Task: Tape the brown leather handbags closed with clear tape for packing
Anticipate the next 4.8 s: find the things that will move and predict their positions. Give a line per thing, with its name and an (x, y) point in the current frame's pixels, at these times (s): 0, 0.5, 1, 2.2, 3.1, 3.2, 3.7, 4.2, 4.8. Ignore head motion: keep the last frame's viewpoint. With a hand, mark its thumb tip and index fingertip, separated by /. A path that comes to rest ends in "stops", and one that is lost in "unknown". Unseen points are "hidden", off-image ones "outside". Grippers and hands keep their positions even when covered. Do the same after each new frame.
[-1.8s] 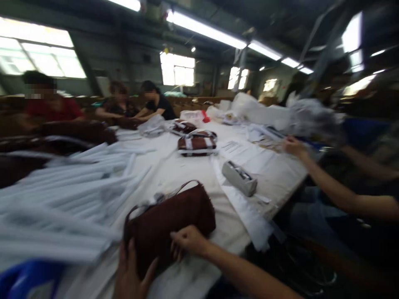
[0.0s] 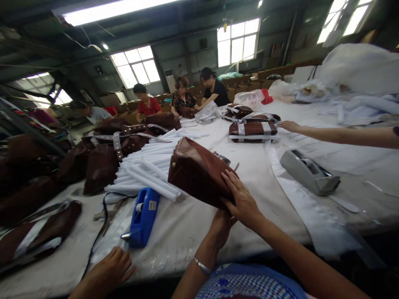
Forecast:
brown leather handbag: (203, 173) (218, 198) (217, 202) (214, 202) (211, 202) (212, 201) (214, 202) (213, 202) (217, 204)
left hand: (118, 271)/(130, 269) (209, 219)/(208, 201) (200, 225)/(208, 219) (210, 211)/(208, 196) (211, 212)/(205, 195) (211, 212)/(201, 194) (203, 218)/(188, 201) (202, 221)/(191, 202) (221, 229)/(221, 210)
right hand: (225, 194)/(224, 174) (243, 209)/(231, 202) (244, 215)/(233, 214) (225, 197)/(231, 175) (216, 190)/(216, 172) (212, 195)/(209, 180) (205, 205)/(201, 188) (243, 213)/(235, 201) (240, 217)/(234, 203)

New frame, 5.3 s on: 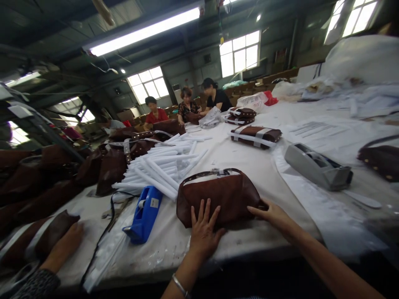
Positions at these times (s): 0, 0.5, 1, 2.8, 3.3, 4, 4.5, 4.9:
brown leather handbag: (218, 198) (223, 197) (227, 187) (231, 190) (236, 195) stops
white foam tube: (163, 173) (163, 173) (163, 173) (169, 179) (197, 153) (239, 228) (252, 224) (246, 224)
left hand: (220, 227)/(219, 207) (217, 221)/(215, 202) (209, 200)/(208, 194) (226, 209)/(229, 199) (236, 218)/(232, 202) (216, 216)/(235, 205) (218, 221)/(236, 210) (225, 226)/(237, 209)
right hand: (248, 206)/(248, 200) (250, 195)/(254, 183) (223, 229)/(223, 200) (176, 182)/(176, 178) (215, 168)/(212, 163) (283, 233)/(272, 226) (282, 233)/(268, 222) (265, 215)/(252, 208)

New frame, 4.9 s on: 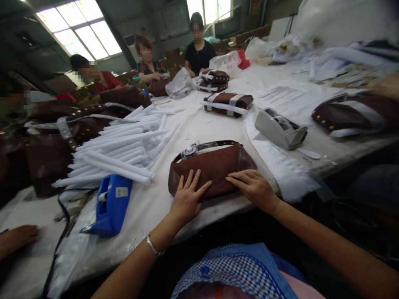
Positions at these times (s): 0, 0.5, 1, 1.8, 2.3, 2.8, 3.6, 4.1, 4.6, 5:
brown leather handbag: (211, 171) (212, 170) (211, 173) (207, 172) (197, 175) (197, 171) (193, 163) (184, 158) (192, 162) (199, 169)
white foam tube: (222, 194) (215, 195) (210, 196) (215, 193) (205, 188) (213, 179) (205, 169) (195, 161) (208, 170) (216, 183)
translucent white plastic strip: hidden hidden hidden hidden hidden hidden (245, 165) (230, 185) (229, 187) (234, 193)
left hand: (202, 200)/(213, 182) (212, 194)/(223, 182) (208, 194)/(223, 183) (207, 193)/(221, 180) (198, 188)/(212, 177) (197, 185)/(210, 174) (195, 174)/(202, 163) (187, 168)/(189, 156) (197, 177)/(202, 165) (206, 185)/(213, 177)
right hand: (238, 183)/(227, 178) (242, 191)/(231, 189) (251, 180)/(241, 188) (238, 175)/(236, 178) (231, 175)/(229, 177) (282, 158)/(276, 151) (244, 186)/(242, 189) (223, 172)/(219, 161) (215, 147)/(216, 144) (213, 142)/(213, 144)

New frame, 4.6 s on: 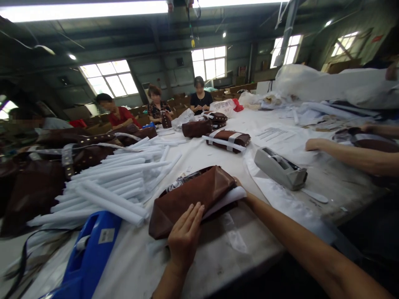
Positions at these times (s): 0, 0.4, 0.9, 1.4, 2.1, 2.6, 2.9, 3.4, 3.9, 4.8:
brown leather handbag: (193, 202) (200, 210) (202, 209) (201, 211) stops
white foam tube: (211, 211) (220, 229) (220, 229) (221, 230) hidden hidden hidden (222, 229) (211, 236) (193, 250)
translucent white plastic strip: (233, 233) (240, 243) (242, 239) (247, 243) (246, 239) (247, 241) (182, 185) (213, 171) (220, 201) (222, 205)
left hand: (198, 220)/(204, 207) (208, 231)/(216, 221) (209, 231)/(217, 222) (208, 232)/(217, 222) (210, 232)/(217, 222) (210, 231)/(217, 222) (210, 231)/(216, 222) (209, 232)/(216, 222) (212, 233)/(218, 222) (219, 234)/(231, 219)
right hand: (217, 183)/(217, 179) (214, 178)/(214, 179) (208, 180)/(212, 178) (208, 179)/(212, 179) (200, 181)/(210, 184) (188, 179)/(190, 176) (185, 183)/(185, 181) (212, 156)/(211, 158) (234, 222)/(221, 221) (278, 272)/(255, 255)

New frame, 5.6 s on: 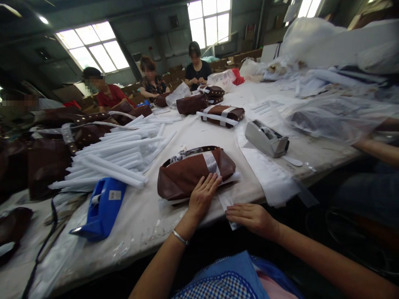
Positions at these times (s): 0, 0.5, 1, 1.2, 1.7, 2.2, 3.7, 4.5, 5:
left hand: (210, 190)/(221, 178) (209, 189)/(217, 176) (212, 190)/(221, 180) (214, 192)/(223, 183) (214, 192)/(223, 183) (215, 194)/(222, 181) (218, 186)/(220, 179) (215, 187)/(222, 179) (215, 187)/(219, 171)
right hand: (239, 218)/(225, 219) (220, 181)/(216, 178) (229, 183)/(224, 185) (230, 185)/(225, 186) (233, 183)/(227, 177) (225, 182)/(220, 170) (239, 195)/(229, 196) (215, 170)/(218, 167) (225, 159)/(224, 157)

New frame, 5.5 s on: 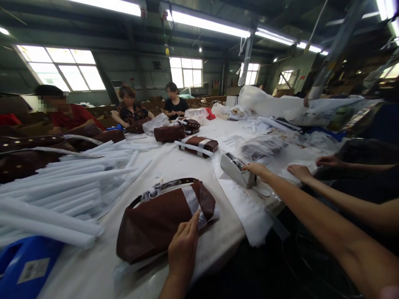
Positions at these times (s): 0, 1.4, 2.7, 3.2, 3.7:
brown leather handbag: (165, 221) (164, 219) (166, 218) (175, 216) (160, 220)
white foam tube: (159, 254) (158, 256) hidden hidden (184, 220)
translucent white plastic strip: (193, 204) (193, 205) (198, 216) (195, 208) (183, 197)
left hand: (192, 230)/(198, 211) (195, 229)/(197, 215) (142, 264)/(156, 241) (137, 262)/(156, 243) unknown
right hand: (240, 165)/(244, 170) (204, 213)/(207, 213) (186, 204)/(180, 194) unknown

